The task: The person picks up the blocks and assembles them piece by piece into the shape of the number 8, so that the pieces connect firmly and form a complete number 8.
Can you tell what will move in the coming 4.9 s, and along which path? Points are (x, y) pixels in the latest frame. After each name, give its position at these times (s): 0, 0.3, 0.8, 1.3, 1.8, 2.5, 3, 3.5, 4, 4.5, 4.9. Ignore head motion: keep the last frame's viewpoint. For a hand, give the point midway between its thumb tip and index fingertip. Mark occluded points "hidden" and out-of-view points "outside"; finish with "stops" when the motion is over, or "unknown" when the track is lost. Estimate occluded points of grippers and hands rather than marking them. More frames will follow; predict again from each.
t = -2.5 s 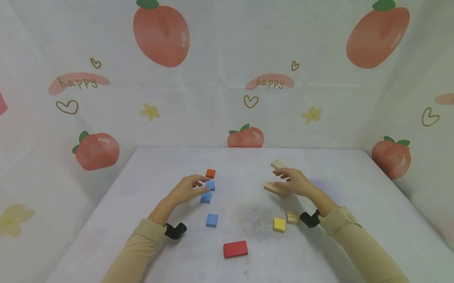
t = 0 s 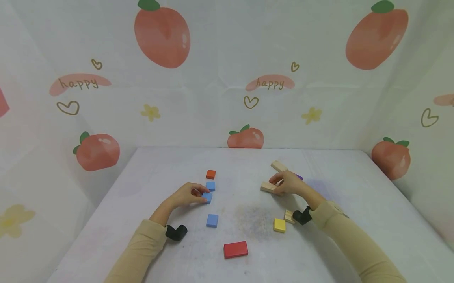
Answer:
long wooden block: (271, 189) (268, 187) (262, 188) (255, 190) (252, 193) stops
right hand: (270, 189) (267, 187) (261, 188) (255, 190) (252, 193) (248, 195) (247, 195) (251, 195) (257, 196) stops

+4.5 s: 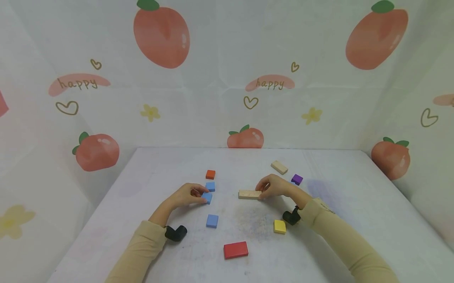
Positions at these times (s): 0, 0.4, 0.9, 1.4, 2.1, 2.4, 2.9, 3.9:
blue square block: (206, 198) (207, 198) (207, 197) (213, 196) (227, 186) (230, 186) (234, 185) (234, 187)
left hand: (204, 199) (204, 199) (204, 199) (210, 196) (225, 188) (229, 187) (233, 186) (233, 188)

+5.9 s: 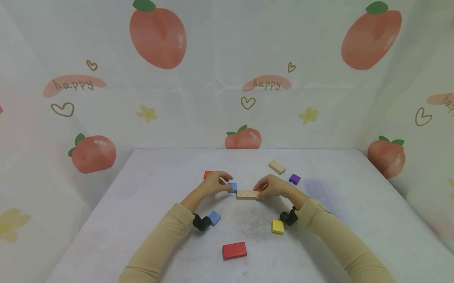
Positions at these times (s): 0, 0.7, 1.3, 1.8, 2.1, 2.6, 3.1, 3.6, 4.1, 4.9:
blue square block: (214, 218) (214, 218) (214, 218) (214, 218) (214, 218) (215, 216) (218, 208) (222, 204) (227, 203) (232, 201)
left hand: (230, 186) (218, 196) (210, 217) (208, 219) (208, 219) (209, 217) (212, 210) (216, 206) (222, 204) (226, 203)

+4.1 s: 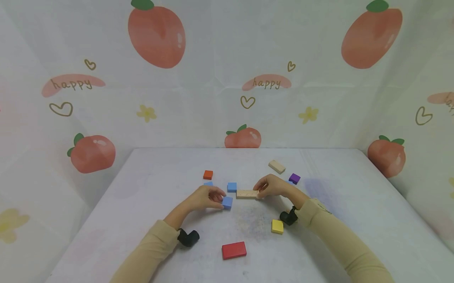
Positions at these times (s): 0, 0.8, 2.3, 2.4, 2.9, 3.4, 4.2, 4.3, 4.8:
right hand: (255, 195) (254, 195) (254, 195) (254, 195) (254, 195) (265, 187) (289, 185) stops

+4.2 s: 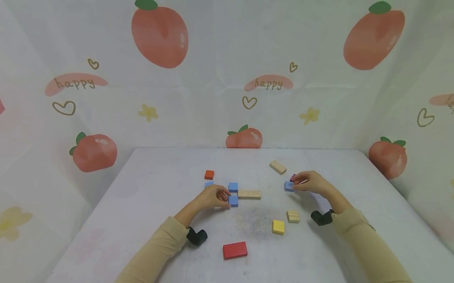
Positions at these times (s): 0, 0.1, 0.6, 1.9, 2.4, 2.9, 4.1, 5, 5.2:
blue square block: (289, 186) (289, 186) (289, 186) (287, 185) (283, 184) (274, 185) (264, 187) stops
right hand: (291, 186) (292, 186) (292, 188) (289, 187) (284, 186) (276, 186) (265, 188) stops

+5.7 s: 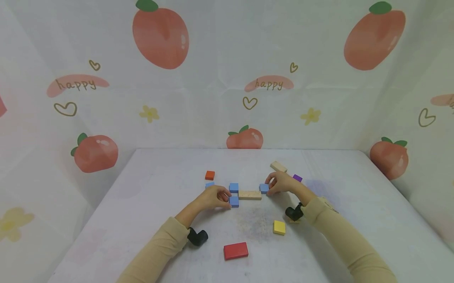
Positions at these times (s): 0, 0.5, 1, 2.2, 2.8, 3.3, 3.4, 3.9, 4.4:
small square wooden block: (293, 217) (293, 217) (293, 217) (293, 217) (294, 217) (290, 214) (288, 212) (275, 206) (268, 204)
right hand: (265, 191) (266, 190) (272, 191) (294, 214) (296, 220) (291, 217) (289, 215) (277, 208) (269, 207)

